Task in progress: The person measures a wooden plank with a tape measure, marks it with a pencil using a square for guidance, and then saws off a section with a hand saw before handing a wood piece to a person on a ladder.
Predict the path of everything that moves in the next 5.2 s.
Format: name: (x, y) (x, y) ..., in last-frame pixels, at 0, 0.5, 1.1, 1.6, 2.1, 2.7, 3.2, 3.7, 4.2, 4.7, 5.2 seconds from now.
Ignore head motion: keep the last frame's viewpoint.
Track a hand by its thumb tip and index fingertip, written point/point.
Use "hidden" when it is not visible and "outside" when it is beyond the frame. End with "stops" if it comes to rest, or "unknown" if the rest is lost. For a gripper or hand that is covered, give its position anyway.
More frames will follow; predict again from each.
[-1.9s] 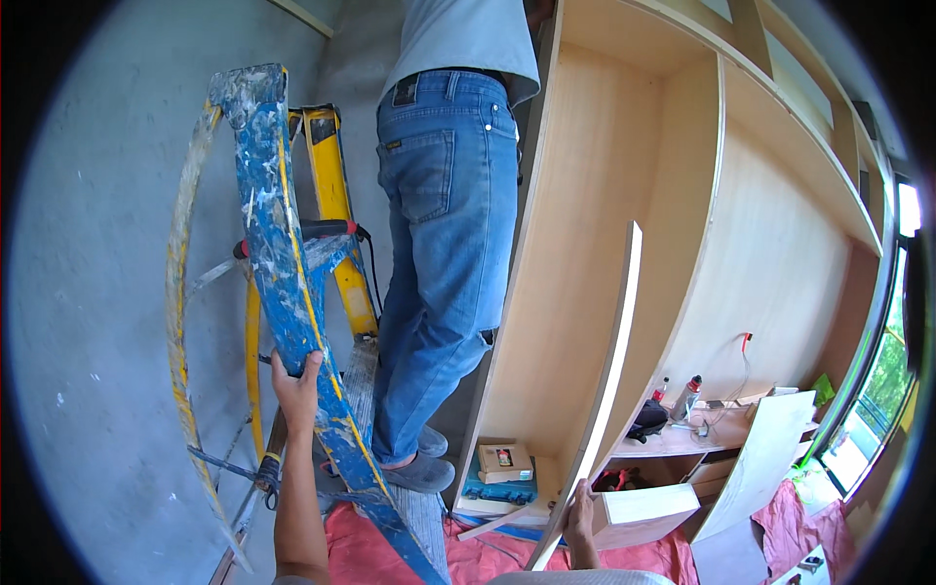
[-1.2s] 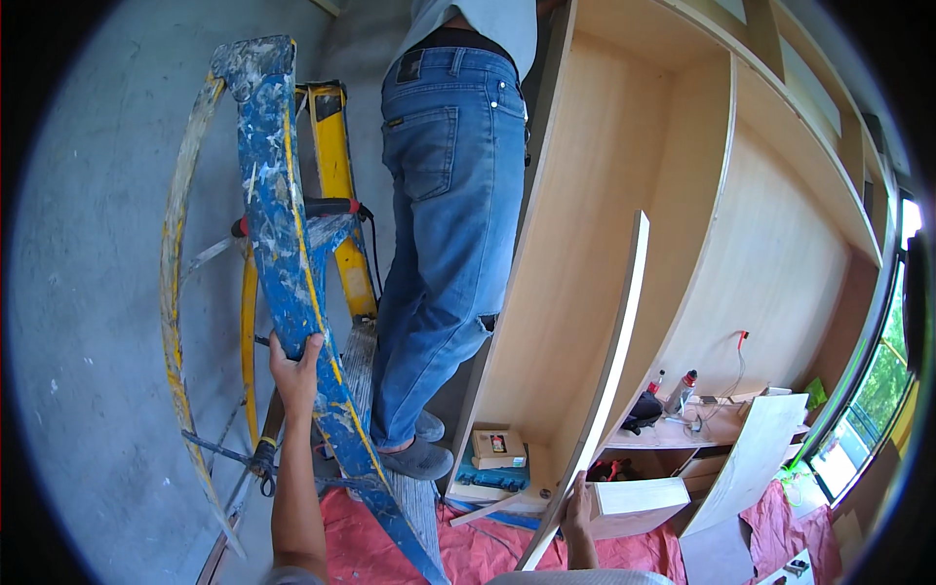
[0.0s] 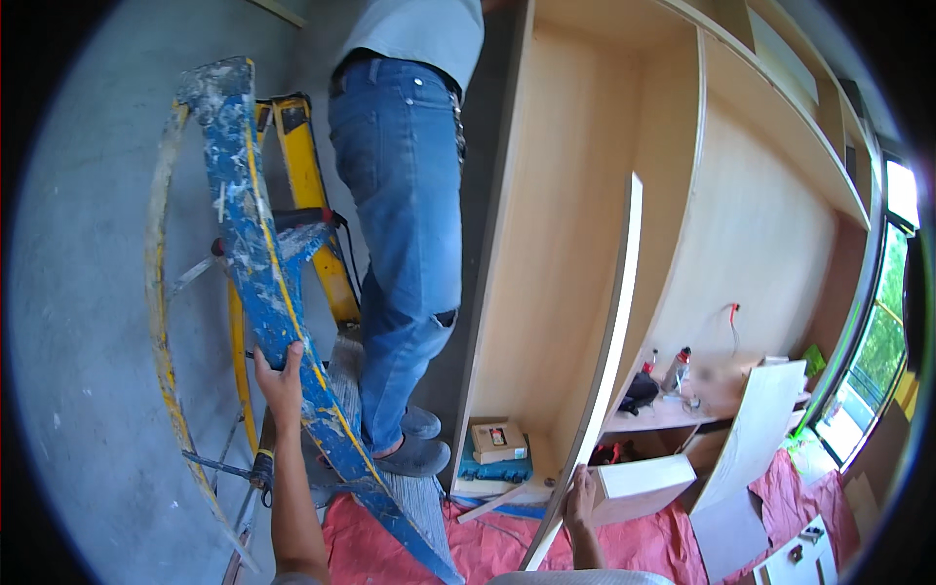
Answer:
long pale wooden plank: (608, 373) (623, 410) (472, 494) (343, 522) (285, 470) (245, 458) (213, 463) (237, 433) stops
left hand: (293, 342)/(267, 335) (296, 339)/(276, 334) (321, 422)/(287, 383) (314, 513)/(326, 502) (276, 490)/(250, 476) (268, 581)/(237, 552) (231, 485)/(207, 458) (211, 339)/(198, 309) (275, 226)/(269, 209) stops
right hand: (585, 466)/(564, 478) (561, 477)/(581, 456) (440, 562)/(450, 534) outside/(392, 555) (325, 542)/(327, 545) (256, 505)/(261, 507) (394, 558)/(378, 550) (310, 413)/(333, 362) (290, 379)/(308, 374) stops

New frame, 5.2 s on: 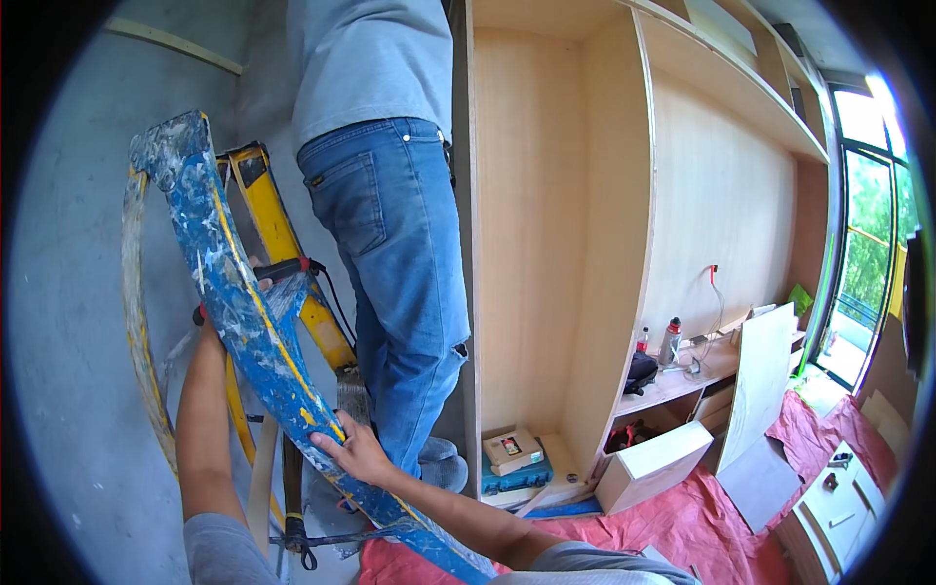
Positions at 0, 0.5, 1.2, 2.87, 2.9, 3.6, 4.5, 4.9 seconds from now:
left hand: (267, 282)/(259, 269) (248, 259)/(244, 252) (212, 284)/(213, 279) (287, 355)/(222, 359) (289, 355)/(224, 359) (297, 356)/(229, 364) (243, 291)/(240, 263) (236, 305)/(233, 290)
right hand: (315, 436)/(329, 429) (309, 430)/(326, 417) (304, 439)/(318, 432) outside outside outside (321, 422)/(343, 385) (312, 441)/(340, 423)

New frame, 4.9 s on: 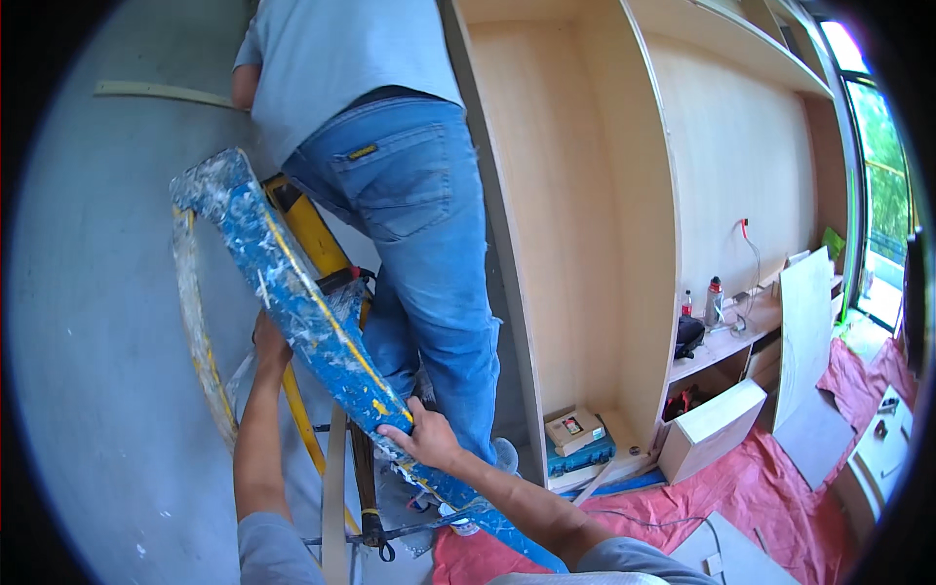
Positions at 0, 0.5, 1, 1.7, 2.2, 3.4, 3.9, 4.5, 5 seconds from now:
left hand: (291, 319)/(286, 305) (240, 289)/(251, 278) (270, 270)/(269, 267) stops

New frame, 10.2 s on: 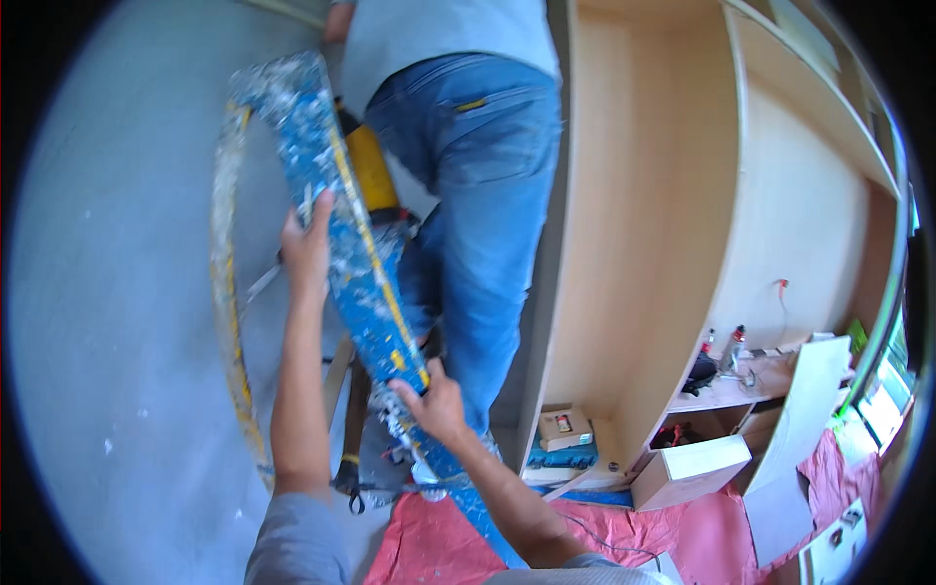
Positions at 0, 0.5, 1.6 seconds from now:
left hand: (324, 195)/(321, 191) (328, 204)/(325, 200) (300, 201)/(309, 198)

